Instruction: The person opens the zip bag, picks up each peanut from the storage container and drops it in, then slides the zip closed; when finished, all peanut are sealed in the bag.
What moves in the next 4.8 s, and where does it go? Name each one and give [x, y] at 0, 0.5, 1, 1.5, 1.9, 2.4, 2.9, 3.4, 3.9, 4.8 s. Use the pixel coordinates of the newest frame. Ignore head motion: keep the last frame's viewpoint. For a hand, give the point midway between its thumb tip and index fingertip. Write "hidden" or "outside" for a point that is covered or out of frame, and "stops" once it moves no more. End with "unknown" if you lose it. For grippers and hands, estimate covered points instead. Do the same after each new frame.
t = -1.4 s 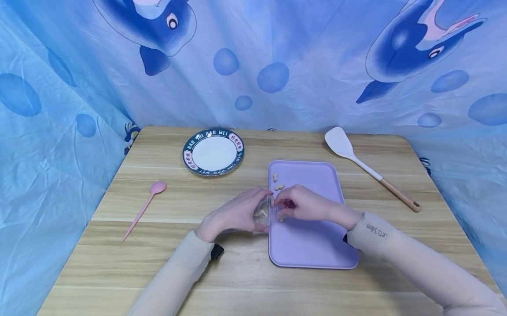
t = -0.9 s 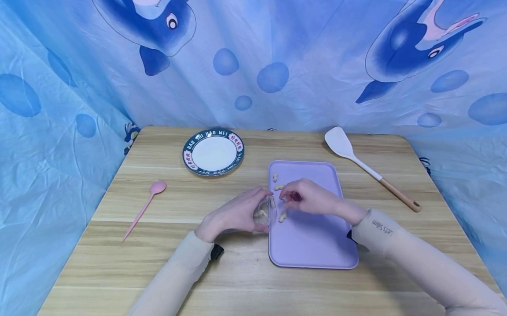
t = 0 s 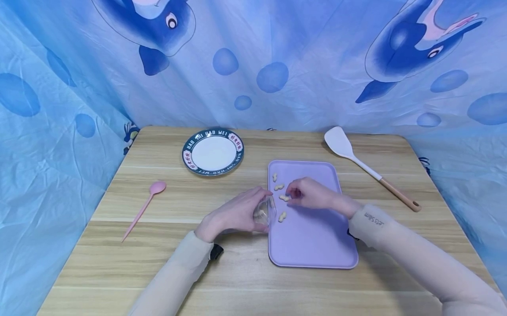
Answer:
peanut in shell: [284, 198] [284, 198] [286, 194] [277, 204] [270, 212] [264, 213] hidden hidden hidden hidden
right hand: [283, 202] [283, 202] [286, 198] [278, 209] [272, 216] [275, 211] [281, 201] [285, 190] [278, 189] [278, 191]

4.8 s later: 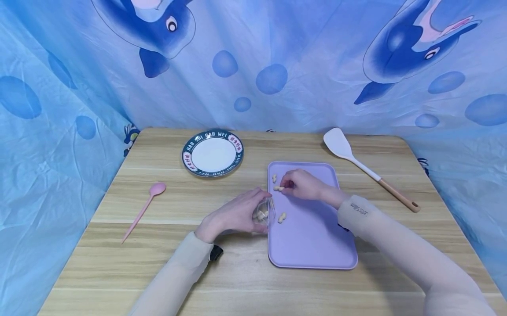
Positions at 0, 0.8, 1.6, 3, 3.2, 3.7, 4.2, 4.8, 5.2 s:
peanut in shell: [280, 189] [274, 207] [268, 212] hidden hidden hidden hidden hidden hidden
peanut in shell: [282, 218] [282, 218] [282, 218] [282, 216] [283, 212] [279, 209] [271, 212] [265, 216] hidden
right hand: [278, 192] [273, 211] [270, 212] [279, 220] [281, 217] [278, 214] [270, 218] [264, 221] [269, 214]

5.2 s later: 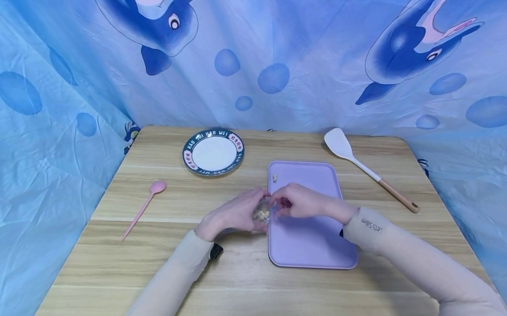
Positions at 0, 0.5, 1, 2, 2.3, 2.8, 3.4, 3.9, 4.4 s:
peanut in shell: [275, 177] [275, 177] [275, 177] [279, 178] [281, 180] [278, 201] [273, 212] [268, 216] hidden
right hand: [269, 213] [276, 184] [274, 176] [276, 181] [278, 184] [277, 203] [272, 215] [267, 219] [263, 223]

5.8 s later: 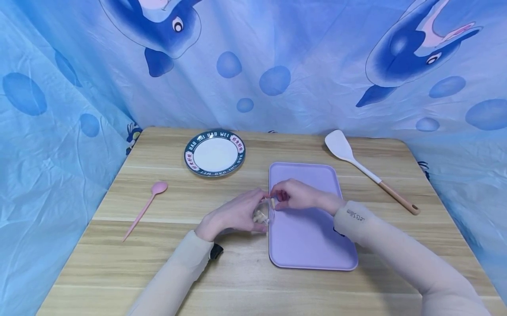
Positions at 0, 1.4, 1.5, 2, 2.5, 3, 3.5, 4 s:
peanut in shell: [274, 203] [282, 200] [282, 200] [273, 211] [267, 215] [264, 217] hidden hidden
right hand: [269, 205] [283, 202] [282, 203] [274, 214] [267, 218] [264, 219] [268, 213] [272, 210]

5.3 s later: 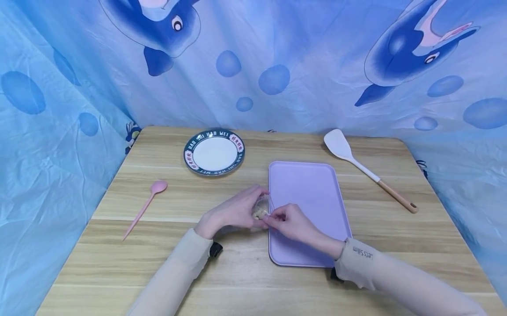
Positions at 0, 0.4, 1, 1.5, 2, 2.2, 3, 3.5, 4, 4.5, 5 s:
left hand: [264, 211] [261, 201] [250, 192] [248, 195] [244, 194] [244, 194] [244, 185] [254, 191] stops
right hand: [260, 225] [266, 219] [270, 205] [270, 201] [269, 199] [270, 197] [268, 190] [262, 193] stops

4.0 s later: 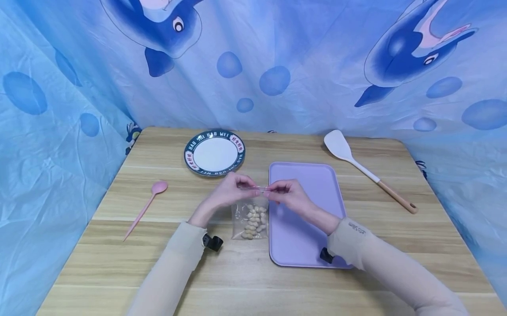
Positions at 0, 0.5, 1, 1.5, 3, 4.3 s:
left hand: [255, 193] [255, 193] [255, 195] [254, 195] [240, 192] [232, 188]

